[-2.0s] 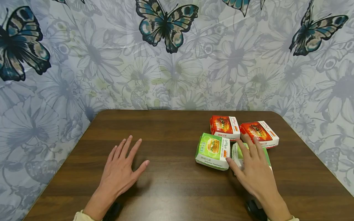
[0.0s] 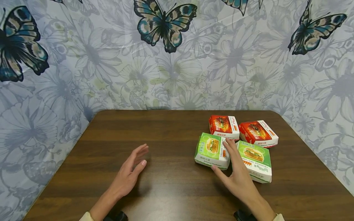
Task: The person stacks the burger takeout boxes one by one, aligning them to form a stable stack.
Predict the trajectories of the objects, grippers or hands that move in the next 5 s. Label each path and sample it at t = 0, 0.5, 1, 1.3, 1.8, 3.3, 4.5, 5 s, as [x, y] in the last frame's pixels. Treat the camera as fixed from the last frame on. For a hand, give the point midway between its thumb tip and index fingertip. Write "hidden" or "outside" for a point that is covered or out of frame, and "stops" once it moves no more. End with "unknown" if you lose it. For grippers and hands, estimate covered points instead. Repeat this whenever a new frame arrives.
green and white burger box: [254, 161] [256, 162] [258, 161] stops
left hand: [145, 153] [147, 155] [149, 157] [150, 158] [150, 157] [144, 151] [140, 147] [144, 148]

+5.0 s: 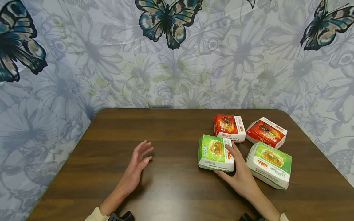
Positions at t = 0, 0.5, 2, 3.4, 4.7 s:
green and white burger box: [216, 153] [216, 153] [207, 157] [199, 166] [192, 175]
left hand: [146, 150] [154, 153] [163, 152] [174, 167] [177, 175]
right hand: [220, 160] [220, 160] [213, 164] [205, 174] [198, 183]

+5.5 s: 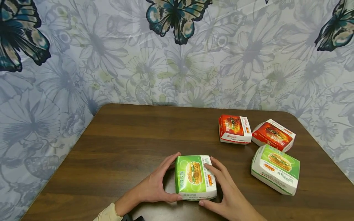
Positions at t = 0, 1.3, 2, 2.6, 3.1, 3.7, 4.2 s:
right hand: [202, 185] [219, 173] [238, 164] [258, 158] [271, 156] stops

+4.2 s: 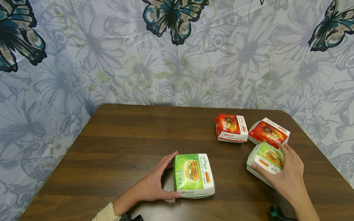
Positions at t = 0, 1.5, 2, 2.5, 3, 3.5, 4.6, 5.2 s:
green and white burger box: [269, 165] [264, 161] [258, 161] [254, 159] [252, 157] [248, 157] [228, 156] [214, 161]
right hand: [268, 155] [266, 154] [257, 155] [254, 155] [251, 155] [244, 156] [224, 159] [210, 162]

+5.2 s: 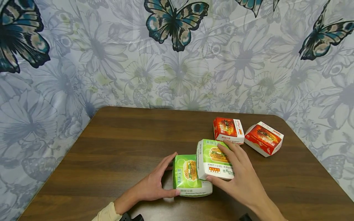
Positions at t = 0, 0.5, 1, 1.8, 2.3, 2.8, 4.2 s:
green and white burger box: [217, 160] [208, 163] [200, 165] [192, 166] stops
left hand: [178, 172] [179, 173] [179, 173] [179, 174] [177, 173] [173, 170] [178, 162]
right hand: [212, 162] [204, 164] [198, 164] [190, 167] [189, 167] [191, 168] [197, 165]

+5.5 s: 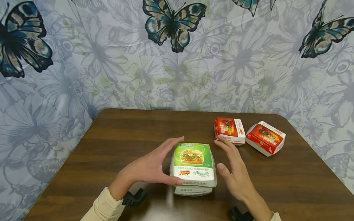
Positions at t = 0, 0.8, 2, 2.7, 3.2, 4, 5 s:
right hand: [216, 151] [245, 139] [273, 141] [276, 142] [275, 141] [273, 141] [271, 139]

